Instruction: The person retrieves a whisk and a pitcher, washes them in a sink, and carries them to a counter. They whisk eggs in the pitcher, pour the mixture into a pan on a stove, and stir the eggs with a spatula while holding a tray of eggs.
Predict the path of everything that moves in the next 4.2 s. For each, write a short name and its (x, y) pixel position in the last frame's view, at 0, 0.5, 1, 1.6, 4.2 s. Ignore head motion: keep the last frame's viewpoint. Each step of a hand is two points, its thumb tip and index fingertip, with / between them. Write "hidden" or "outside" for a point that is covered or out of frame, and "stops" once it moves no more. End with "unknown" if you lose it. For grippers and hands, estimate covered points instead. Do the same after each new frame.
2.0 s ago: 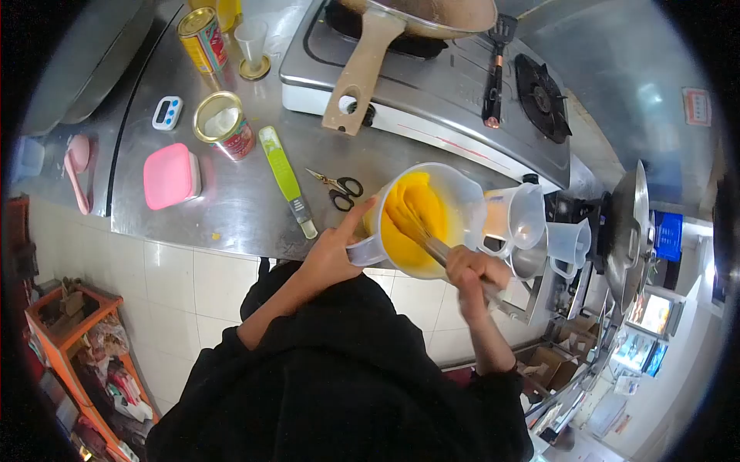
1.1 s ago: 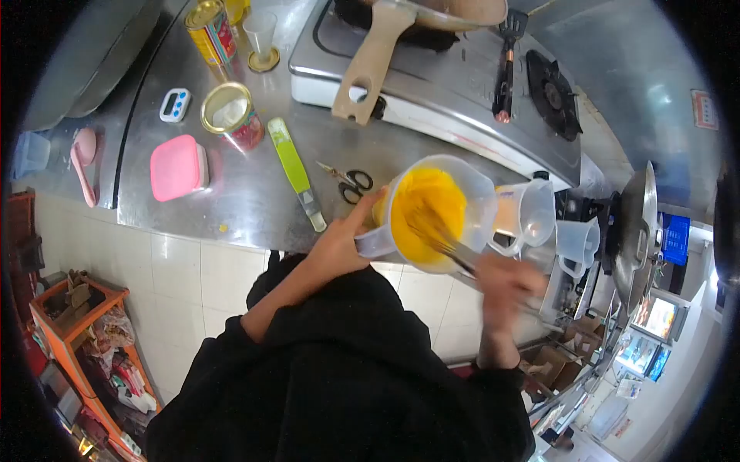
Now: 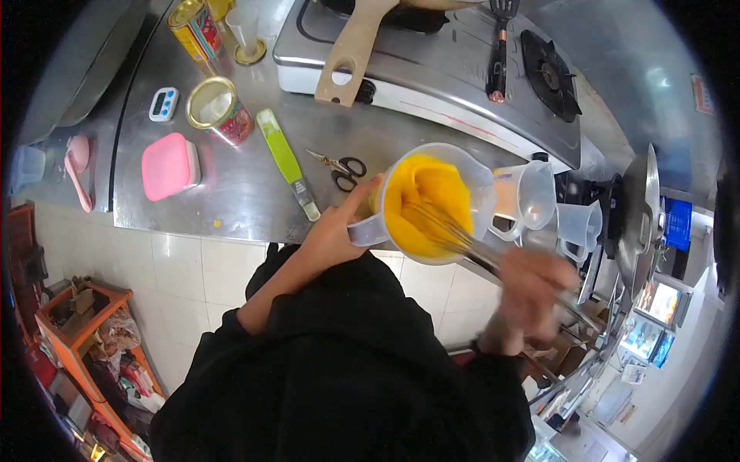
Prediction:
metal whisk: (486, 256) (499, 246) (513, 218) (481, 249) (437, 253)
right hand: (500, 252)/(495, 261) (586, 255)/(567, 266) (598, 197)/(584, 215) (564, 288)/(542, 284) (532, 310)/(527, 322)

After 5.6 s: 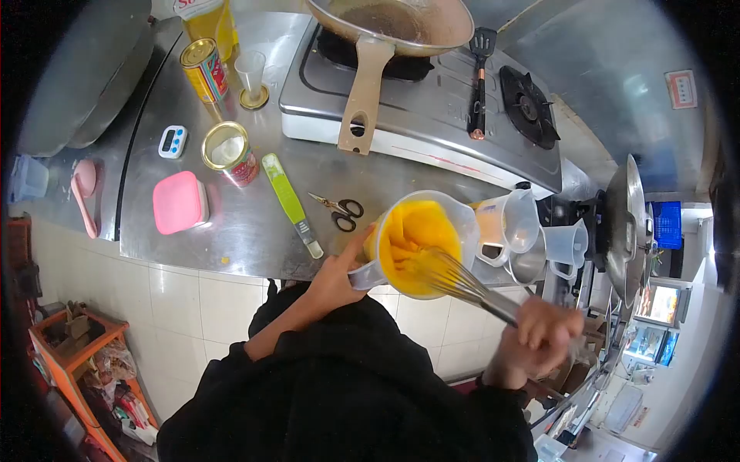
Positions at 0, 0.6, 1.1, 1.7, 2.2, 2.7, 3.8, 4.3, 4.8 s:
large clear plastic pitcher: (424, 245) (425, 245) (427, 247) (427, 242) (426, 244) (431, 232) (442, 222) stops
metal whisk: (486, 298) (455, 290) (469, 286) (448, 272) (449, 281) (468, 272) (471, 264) stops
beige frying pan: (387, 21) (387, 21) (387, 21) (387, 21) (387, 21) (387, 21) (387, 21) outside outside
left hand: (372, 282)/(367, 224) (375, 281)/(369, 225) (375, 280)/(372, 225) (373, 282)/(372, 225) (372, 282)/(370, 224) (390, 278)/(375, 222) (349, 203)/(353, 182) (221, 284)/(228, 248) (228, 290)/(231, 253)
right hand: (521, 317)/(513, 319) (481, 321)/(488, 328) (500, 303)/(503, 313) (494, 303)/(492, 313) (485, 298)/(486, 314) (507, 276)/(501, 283) (478, 323)/(475, 298) (382, 70)/(360, 84) (387, 10)/(398, 21)

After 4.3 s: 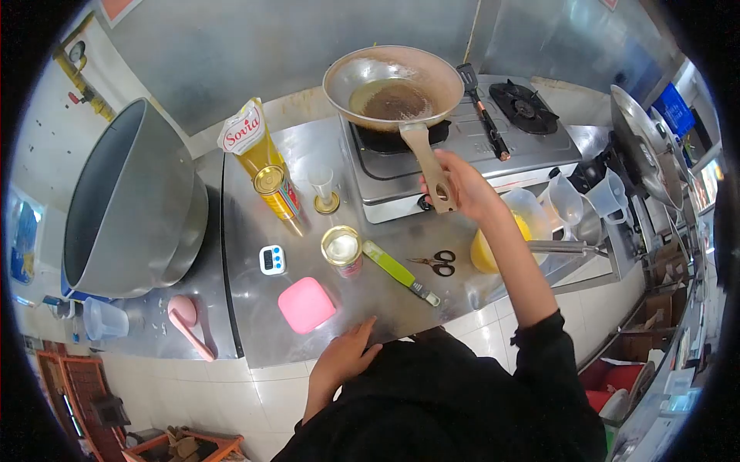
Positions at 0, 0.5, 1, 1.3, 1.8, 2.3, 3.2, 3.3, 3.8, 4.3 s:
beige frying pan: (393, 91) (393, 86) (421, 77) (442, 78) (426, 102) (403, 77) (411, 91) stops
left hand: (380, 347)/(374, 319) (386, 350)/(377, 322) (381, 348)/(365, 322) (391, 348)/(379, 324) (392, 345)/(381, 320) (396, 350)/(384, 324) (393, 333)/(379, 311) (394, 331)/(380, 309) (397, 326)/(385, 303) (398, 329)/(386, 305)
right hand: (440, 151)/(427, 165) (419, 106)/(431, 112) (446, 168)/(456, 171) (482, 166)/(488, 162) (509, 149)/(510, 155) (427, 186)/(431, 174) (460, 160)/(453, 161) (461, 161)/(451, 160) (472, 164)/(455, 161) (473, 183)/(466, 169)

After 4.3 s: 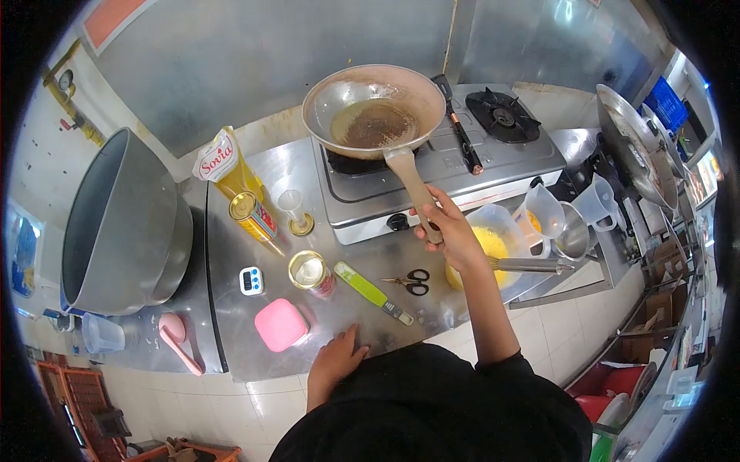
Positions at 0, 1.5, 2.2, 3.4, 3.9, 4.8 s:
large clear plastic pitcher: (493, 246) (485, 249) (500, 273) hidden (472, 102) (468, 50)
metal whisk: (523, 264) (523, 264) (531, 235) hidden (405, 10) (361, 17)
left hand: (365, 349)/(354, 326) (400, 374)/(396, 367) (552, 203)/(537, 165) unknown
right hand: (426, 208)/(422, 191) (466, 292)/(471, 300) (526, 302)/(526, 317) unknown

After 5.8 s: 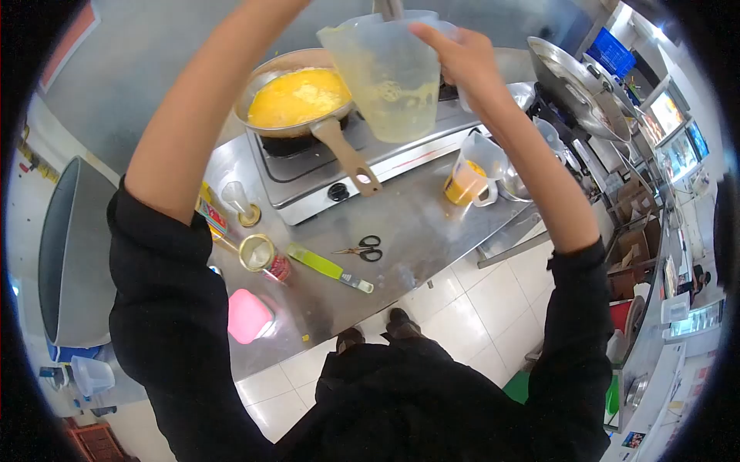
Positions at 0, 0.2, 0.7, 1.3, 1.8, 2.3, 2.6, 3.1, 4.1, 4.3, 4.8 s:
large clear plastic pitcher: (420, 93) (474, 148) (436, 197) (274, 134) stops
metal whisk: (400, 67) (469, 95) (443, 187) (263, 127) stops
cardboard tray of eggs: hidden hidden hidden (304, 342) (304, 342) (306, 321) (306, 320) (309, 325) (94, 278) (81, 272) (92, 229)

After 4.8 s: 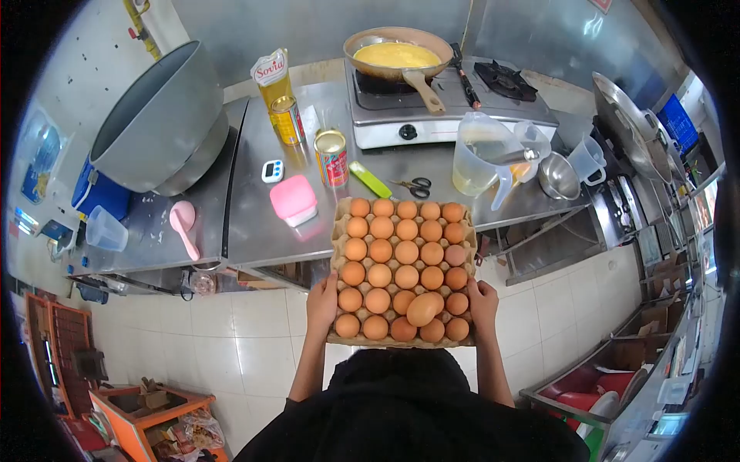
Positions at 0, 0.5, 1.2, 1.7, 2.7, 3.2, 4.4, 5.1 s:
large clear plastic pitcher: (484, 156) (484, 156) (484, 156) (484, 156) (484, 156) (484, 156) (608, 242) (627, 248)
cardboard tray of eggs: (404, 270) (413, 285) (368, 317) (403, 335) (407, 279) (428, 285) (491, 305) (491, 305)
small steel bowl: (558, 177) (558, 177) (558, 177) (558, 177) (558, 177) (558, 177) (620, 335) (574, 306)
container with pink lid: (294, 200) (294, 200) (247, 254) (263, 261) stops
open red-labelled tin can: (332, 158) (332, 158) (337, 195) (344, 193) (354, 168) stops
green knife: (372, 181) (372, 181) (377, 208) (377, 216) (391, 199) stops
left hand: (338, 279)/(342, 284) (337, 302)/(343, 306) (297, 338)/(306, 334) (332, 361)/(340, 360) (337, 296)/(335, 298) (366, 303)/(356, 303) (604, 277)/(595, 236) (563, 341)/(560, 320)
right hand: (475, 286)/(475, 301) (464, 297)/(466, 309) (424, 307)/(429, 312) (457, 323)/(458, 329) (469, 281)/(470, 287) (528, 299)/(525, 298) (614, 350)/(607, 351) (591, 340)/(582, 346)

